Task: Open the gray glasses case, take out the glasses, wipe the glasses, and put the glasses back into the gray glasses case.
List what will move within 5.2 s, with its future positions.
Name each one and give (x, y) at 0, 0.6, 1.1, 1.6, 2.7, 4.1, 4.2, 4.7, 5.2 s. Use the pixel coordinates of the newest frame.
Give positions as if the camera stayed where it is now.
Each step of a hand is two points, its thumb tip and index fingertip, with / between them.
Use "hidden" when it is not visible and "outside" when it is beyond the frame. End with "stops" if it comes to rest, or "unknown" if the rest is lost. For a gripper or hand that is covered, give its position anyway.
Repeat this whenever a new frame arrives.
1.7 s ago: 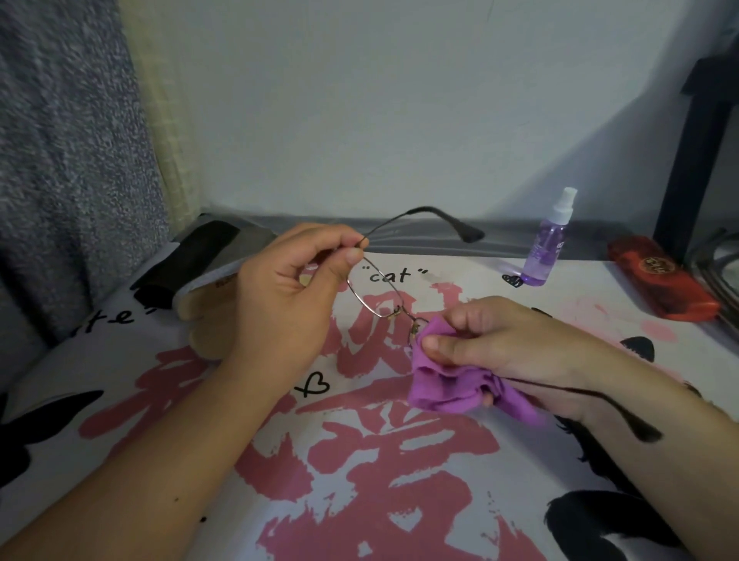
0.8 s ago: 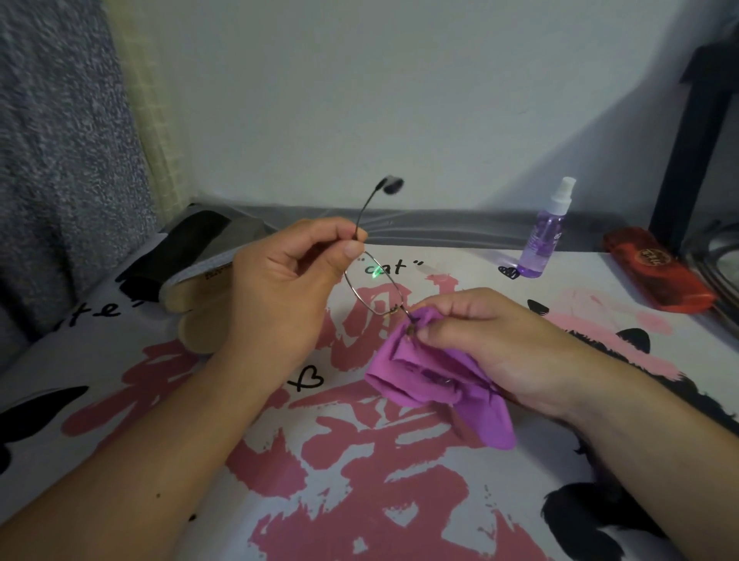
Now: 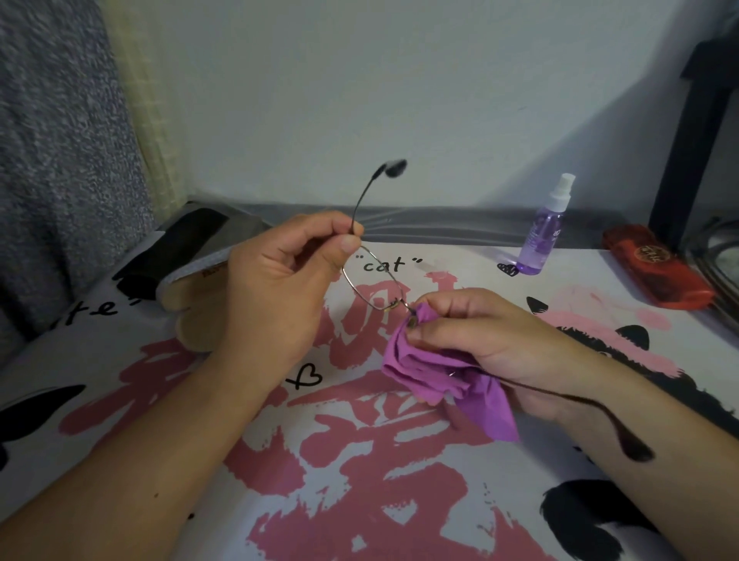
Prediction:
thin metal-framed glasses: (404, 303) (404, 300) (404, 305) (400, 306) (399, 306) (386, 291) (386, 291) (401, 302) (395, 313)
purple cleaning cloth: (446, 375) (440, 369) (445, 379) (460, 385) (419, 372) (446, 351) (444, 373) (471, 392) (448, 399)
left hand: (353, 238)/(356, 221) (346, 233)/(349, 215) (353, 239)/(357, 221) (350, 240)/(355, 223) (352, 242)/(356, 224) (334, 227)/(335, 205) (335, 227)/(338, 206) (362, 241)/(366, 224) (354, 239)/(354, 220)
right hand: (403, 339)/(410, 351) (407, 320)/(415, 330) (398, 347)/(402, 357) (437, 380)/(420, 376) (409, 329)/(411, 359) (437, 303)/(418, 328) (422, 336)/(413, 353) (444, 361)/(431, 359) (417, 386)/(414, 374)

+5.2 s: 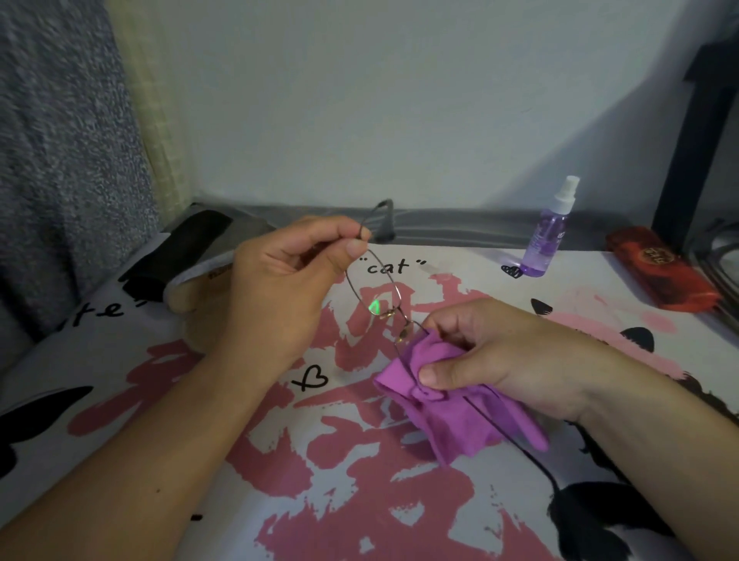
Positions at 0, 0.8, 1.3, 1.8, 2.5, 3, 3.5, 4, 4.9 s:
thin metal-framed glasses: (402, 315) (408, 306) (426, 367) (430, 394) (435, 412) (442, 431) (465, 388) (442, 368) (465, 412)
purple cleaning cloth: (455, 400) (438, 380) (447, 315) (438, 385) (425, 411) (450, 418) (441, 353) (445, 330) (431, 382)
left hand: (361, 241)/(362, 222) (359, 239)/(358, 223) (392, 284)/(404, 268) (416, 305)/(426, 292) (424, 325)/(442, 314) (433, 330)/(451, 321) (415, 292)/(427, 276) (403, 285)/(415, 271) (412, 322)/(424, 314)
right hand: (424, 387)/(421, 375) (421, 311)/(402, 339) (453, 266)/(416, 284) (409, 374)/(399, 360) (403, 385)/(390, 386) (409, 416)/(392, 386) (416, 323)/(398, 318) (442, 282)/(418, 298) (397, 355)/(395, 348)

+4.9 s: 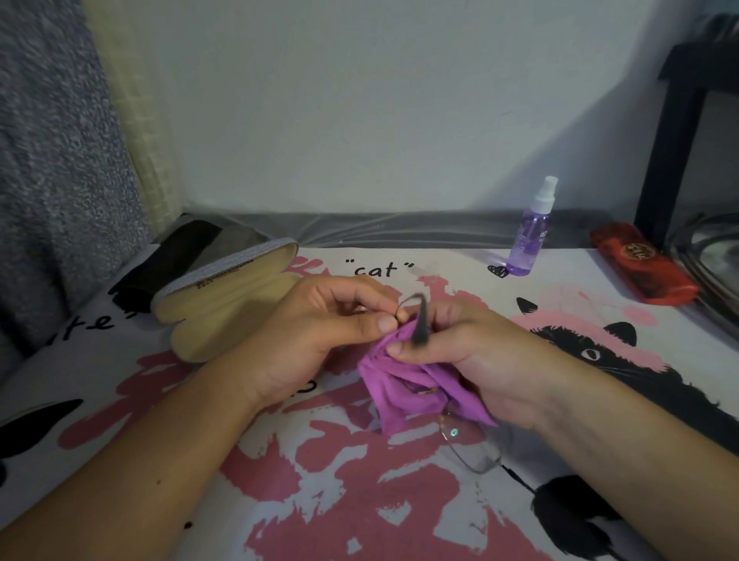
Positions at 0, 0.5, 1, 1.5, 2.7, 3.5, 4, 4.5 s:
thin metal-framed glasses: (448, 411) (404, 391) (408, 411) (415, 419) (392, 256) (423, 252) (416, 258) (425, 274)
purple cleaning cloth: (416, 383) (418, 386) (417, 411) (419, 413) (445, 303) (459, 276) (465, 267) (458, 280)
left hand: (394, 324)/(405, 316) (389, 302)/(399, 298) (402, 321)/(419, 317) (406, 325)/(416, 317) (330, 268)/(337, 264) (368, 281)/(366, 279) (359, 290)/(360, 284) (375, 307)/(379, 300)
right hand: (381, 357)/(380, 350) (400, 365)/(384, 366) (405, 394)/(363, 349) (382, 398)/(363, 355) (447, 273)/(435, 262) (454, 257)/(443, 236) (463, 258)/(473, 199) (442, 280)/(468, 202)

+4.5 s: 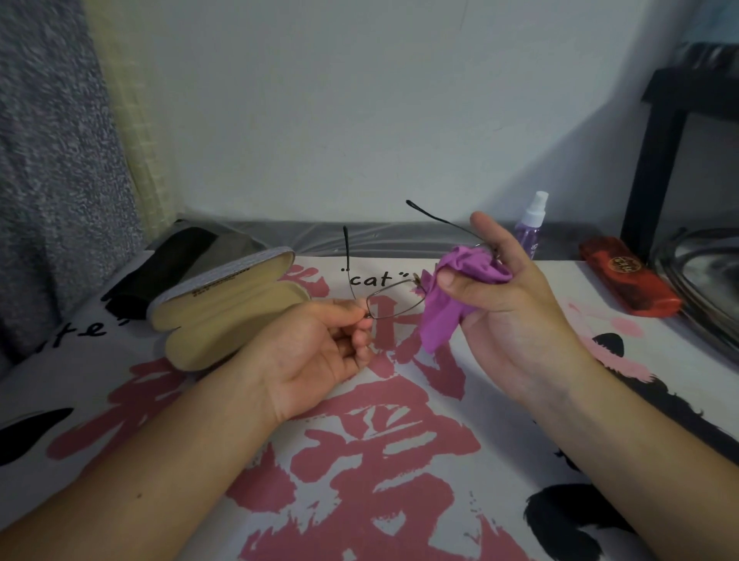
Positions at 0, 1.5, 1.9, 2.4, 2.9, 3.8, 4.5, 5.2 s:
thin metal-framed glasses: (420, 285) (417, 287) (415, 284) (391, 291) (363, 311) (367, 321) (373, 328) (387, 340)
purple cleaning cloth: (453, 291) (450, 303) (457, 295) (445, 307) (459, 314) (391, 369) (396, 385) (386, 384)
left hand: (371, 317)/(375, 309) (369, 314)/(373, 309) (357, 304)/(362, 300) (324, 272)/(332, 272) (315, 250)/(322, 236) (320, 246)/(327, 235) (333, 252)/(340, 244) (347, 264)/(353, 251)
right hand: (438, 291)/(462, 215) (439, 284)/(443, 217) (462, 275)/(456, 216) (456, 286)/(431, 234) (461, 290)/(458, 261) (408, 328)/(380, 339) (408, 404)/(381, 381) (392, 368)/(374, 370)

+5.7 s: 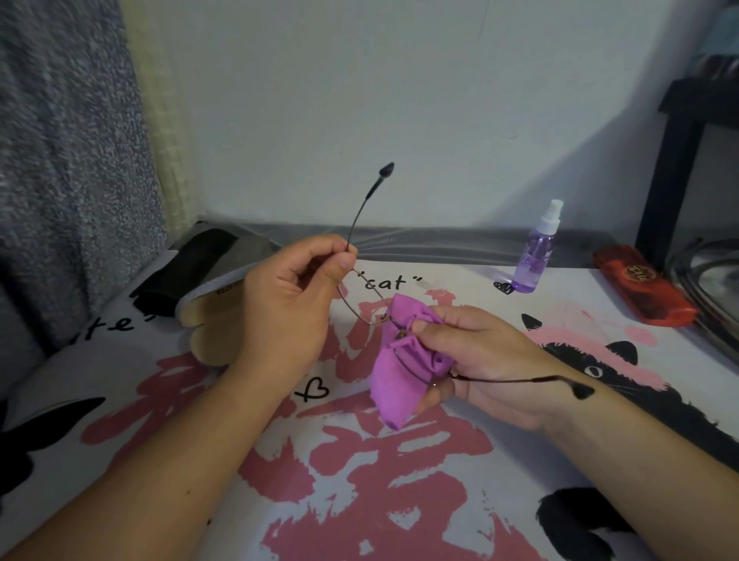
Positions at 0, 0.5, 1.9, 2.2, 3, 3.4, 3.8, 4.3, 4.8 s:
thin metal-framed glasses: (394, 323) (396, 340) (304, 387) (328, 386) (362, 398) (399, 351) (421, 299) (418, 303) hidden
purple cleaning cloth: (406, 359) (413, 388) (407, 357) (407, 357) (407, 357) (407, 357) (407, 357) (407, 357) (411, 330)
left hand: (348, 254)/(355, 244) (362, 264)/(376, 260) (219, 340)/(219, 340) (241, 350)/(236, 342) (282, 386)/(287, 376) (324, 351)/(336, 341) (360, 298)/(383, 292) (378, 310)/(406, 310) (412, 303)/(417, 299)
right hand: (410, 328)/(385, 342) (422, 413)/(412, 401) (396, 363)/(384, 358) (417, 368)/(402, 374) (446, 402)/(430, 399) (487, 352)/(475, 359) (490, 310)/(460, 303) (441, 331)/(431, 328) (458, 285)/(437, 299)

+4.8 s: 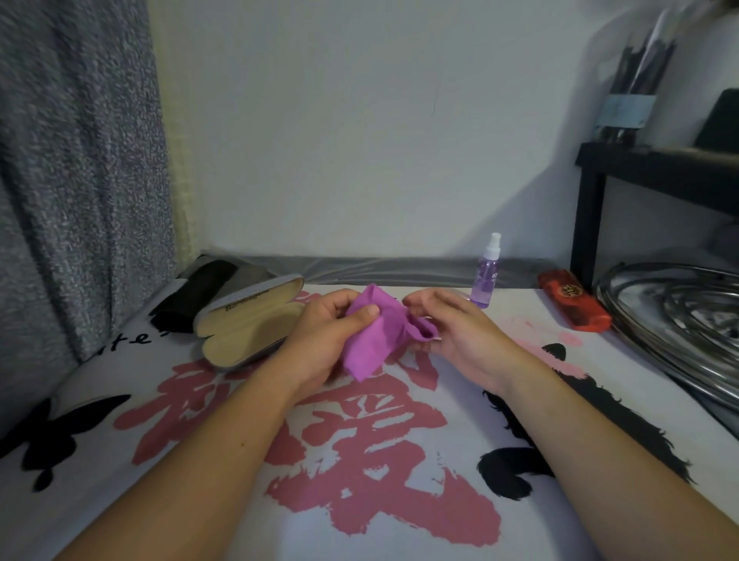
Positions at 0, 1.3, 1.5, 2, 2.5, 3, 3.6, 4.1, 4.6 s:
purple cleaning cloth: (381, 330) (317, 376) (310, 365) (387, 363) (373, 351) (380, 370) (373, 373) stops
left hand: (382, 309)/(385, 307) (350, 307)/(355, 294) (351, 263)/(364, 272) (332, 326)/(347, 308) (319, 326)/(319, 317) (311, 336)/(314, 336) (315, 389)/(330, 323) (317, 361)/(322, 280) (319, 369)/(333, 344)
right hand: (417, 296)/(402, 308) (360, 357)/(343, 321) (355, 324)/(344, 328) (425, 330)/(434, 316) (427, 324)/(423, 321) (434, 327)/(437, 337) (424, 365)/(411, 329) (422, 354)/(413, 296) (426, 356)/(412, 328)

